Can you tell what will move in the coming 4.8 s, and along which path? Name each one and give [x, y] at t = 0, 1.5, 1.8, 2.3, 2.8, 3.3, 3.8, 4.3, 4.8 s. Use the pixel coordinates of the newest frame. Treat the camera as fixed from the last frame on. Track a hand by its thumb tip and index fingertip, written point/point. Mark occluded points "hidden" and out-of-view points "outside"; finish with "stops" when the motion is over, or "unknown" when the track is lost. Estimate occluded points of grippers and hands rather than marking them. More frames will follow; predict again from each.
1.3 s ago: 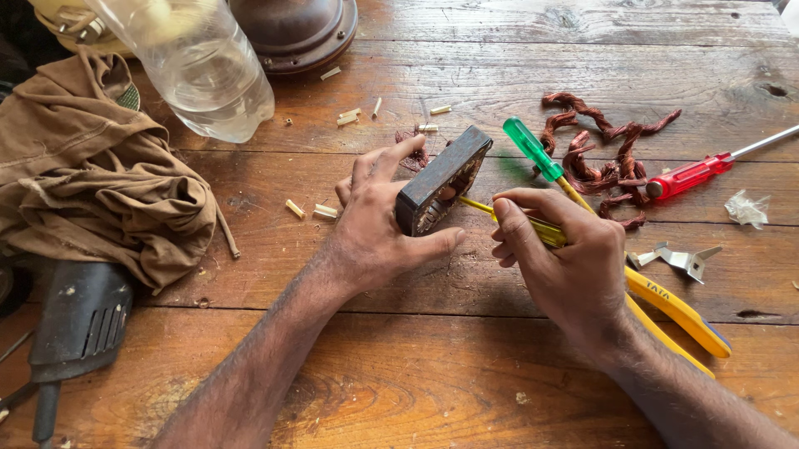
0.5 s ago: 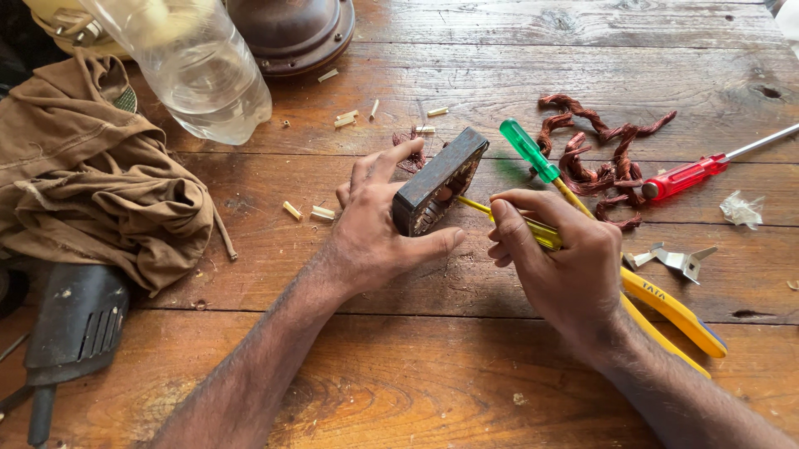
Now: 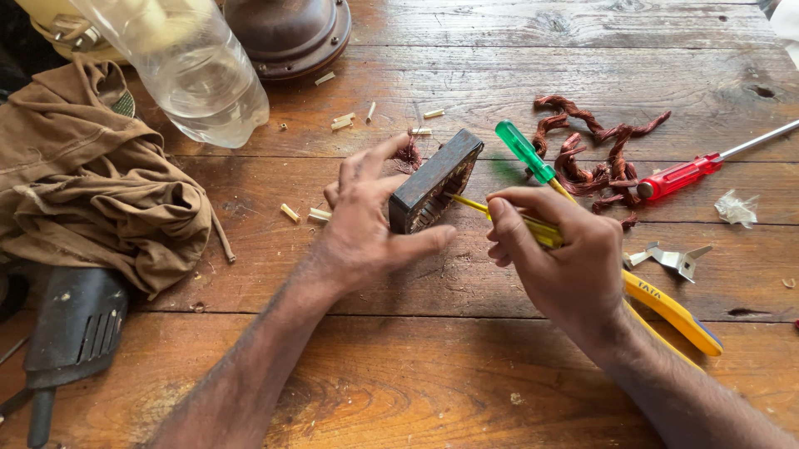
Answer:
dark square motor stator core: [436, 182] [432, 174] [431, 170] [432, 168] [423, 165] [420, 163] [423, 164] stops
small yellow screwdriver: [524, 222] [522, 200] [521, 195] [528, 206] [505, 201] [496, 204] [512, 207] [496, 257] [472, 327]
left hand: [452, 246]/[433, 202] [446, 240]/[434, 195] [435, 227]/[410, 171] [440, 230]/[415, 160] [428, 224]/[414, 163] [423, 201]/[418, 131] [423, 203]/[418, 138] [427, 200]/[422, 133] [426, 198]/[415, 151]
right hand: [499, 207]/[495, 197] [497, 191]/[496, 171] [497, 187]/[496, 167] [502, 198]/[504, 181] [481, 198]/[486, 179] [476, 198]/[478, 182] [488, 193]/[491, 174] [482, 366]/[477, 345] [493, 311]/[495, 281]

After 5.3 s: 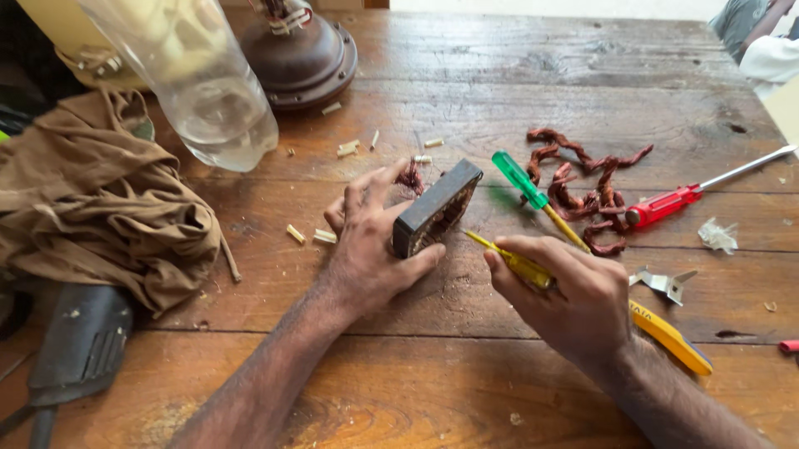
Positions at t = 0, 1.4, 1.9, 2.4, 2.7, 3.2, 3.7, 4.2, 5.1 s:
small yellow screwdriver: [514, 262] [523, 249] [517, 251] [512, 253] [527, 249] [518, 251] [505, 252] [467, 229] [499, 272]
left hand: [440, 262]/[433, 209] [442, 261]/[437, 213] [442, 260]/[437, 216] [442, 259]/[439, 210] [443, 259]/[437, 209] [443, 258]/[439, 201] [447, 256]/[425, 192] [438, 231]/[425, 208] [436, 230]/[419, 201]
right hand: [497, 263]/[507, 246] [501, 239]/[507, 225] [495, 244]/[501, 228] [491, 249]/[494, 229] [508, 240]/[510, 226] [498, 245]/[504, 229] [487, 251]/[492, 228] [473, 270]/[468, 237] [485, 280]/[476, 242]

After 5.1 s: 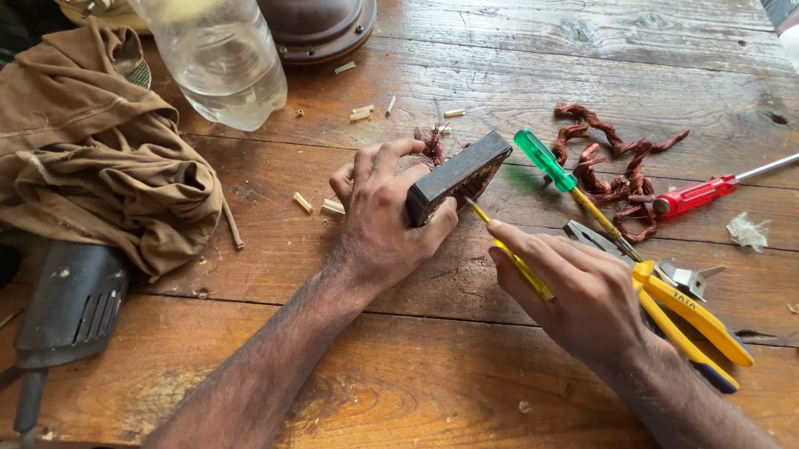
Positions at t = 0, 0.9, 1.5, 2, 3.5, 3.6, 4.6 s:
small yellow screwdriver: [514, 256] [522, 248] [520, 258] [516, 257] [524, 247] [525, 247] [525, 227]
left hand: [449, 208]/[433, 176] [449, 209]/[431, 178] [452, 237]/[447, 199] [451, 240]/[452, 202] [452, 234]/[448, 193] [452, 231]/[448, 191] [455, 236]/[444, 176]
right hand: [499, 263]/[493, 223] [510, 256]/[510, 223] [505, 263]/[498, 230] [500, 263]/[496, 230] [508, 249]/[505, 221] [507, 247]/[506, 220] [514, 235]/[511, 209]

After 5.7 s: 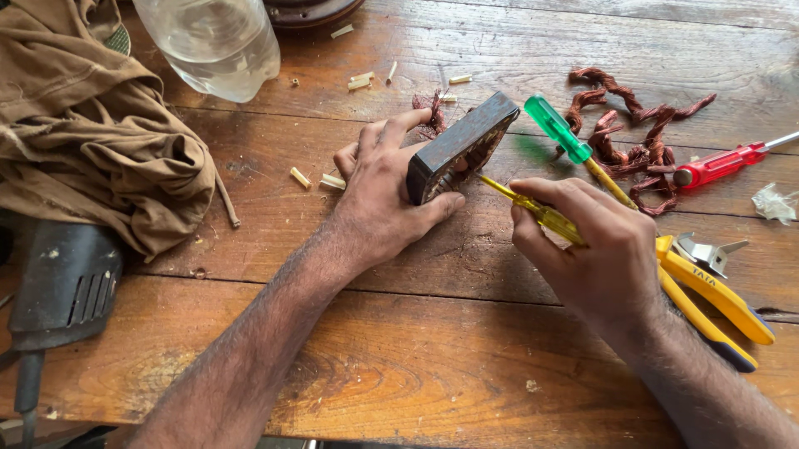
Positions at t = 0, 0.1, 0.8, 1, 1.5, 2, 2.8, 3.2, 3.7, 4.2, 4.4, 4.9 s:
small yellow screwdriver: [537, 211] [535, 209] [459, 196] [533, 210] [516, 206] [517, 206] [536, 200] [524, 204] [527, 203] [538, 194] [607, 279] [457, 421]
left hand: [460, 209]/[455, 154] [461, 210]/[455, 156] [458, 204]/[445, 134] [457, 209]/[442, 141] [461, 211]/[457, 155] [463, 209]/[464, 174] [461, 210]/[443, 149] [461, 217]/[444, 151] [460, 216]/[449, 184] [464, 211]/[442, 156] [473, 210]/[443, 143] [483, 197]/[446, 132]
right hand: [518, 213]/[517, 183] [519, 214]/[517, 183] [478, 226]/[465, 204] [515, 217]/[518, 194] [509, 217]/[508, 192] [505, 212]/[508, 189] [510, 197]/[511, 175] [504, 209]/[503, 183] [504, 199]/[501, 176] [510, 189]/[512, 165] [582, 284]/[583, 244] [451, 439]/[454, 434]

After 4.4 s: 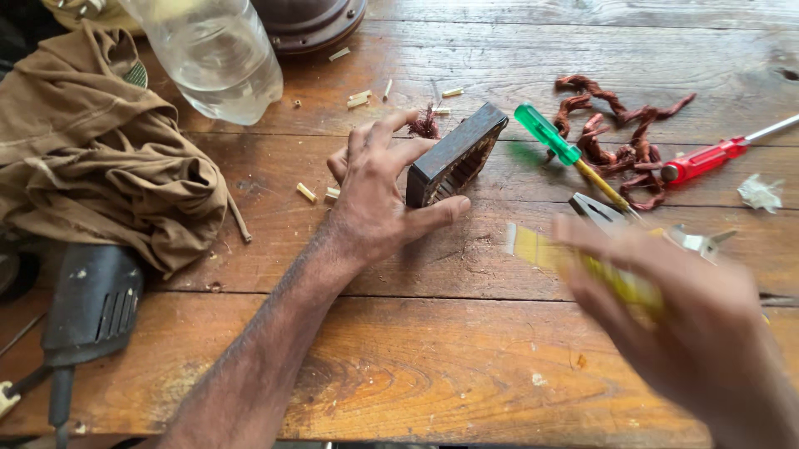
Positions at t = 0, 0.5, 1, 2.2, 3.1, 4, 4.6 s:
dark square motor stator core: [456, 155] [460, 146] [461, 143] [477, 140] [490, 142] stops
small yellow screwdriver: [599, 272] [469, 426] hidden outside outside outside outside
left hand: [470, 215]/[438, 153] [479, 202]/[440, 143] [471, 196]/[441, 155] [488, 193]/[453, 156] [497, 196]/[464, 159] [494, 192]/[459, 151] [489, 192]/[456, 158]
right hand: [576, 278]/[574, 240] [464, 445]/[466, 440] outside outside/[455, 447] outside outside outside

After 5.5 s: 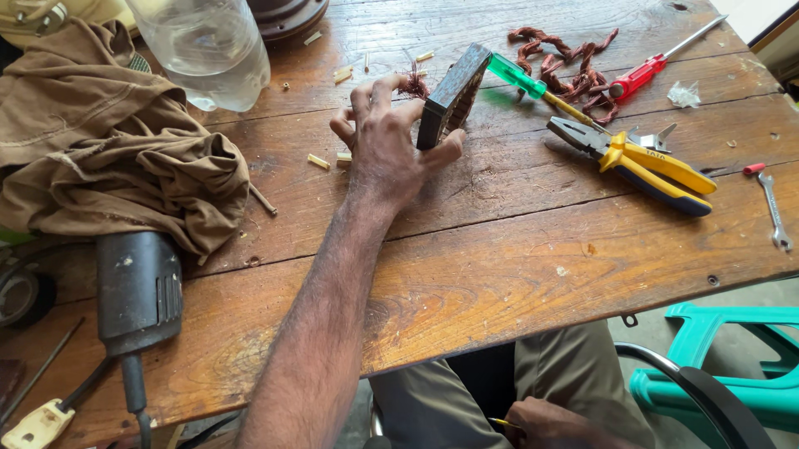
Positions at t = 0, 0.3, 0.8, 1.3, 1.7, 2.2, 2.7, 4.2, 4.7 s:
dark square motor stator core: [454, 97] [451, 97] [445, 100] [436, 106] [439, 123] stops
small yellow screwdriver: [503, 423] [502, 426] [496, 416] [551, 141] [479, 130] [495, 144] [493, 145] [473, 141] [468, 140]
left hand: [470, 140]/[422, 118] [467, 141]/[419, 115] [457, 141]/[418, 124] [443, 156]/[428, 88] [447, 165]/[434, 119] [446, 165]/[427, 111] [448, 167]/[427, 117] [451, 164]/[442, 149] [453, 168]/[449, 139]
right hand: [514, 442]/[514, 444] [510, 448]/[510, 442] [505, 418]/[497, 412] [528, 160]/[521, 129] [490, 144]/[481, 124] [495, 159]/[483, 136] [494, 161]/[484, 137] [484, 147]/[479, 145] [480, 144]/[468, 147]

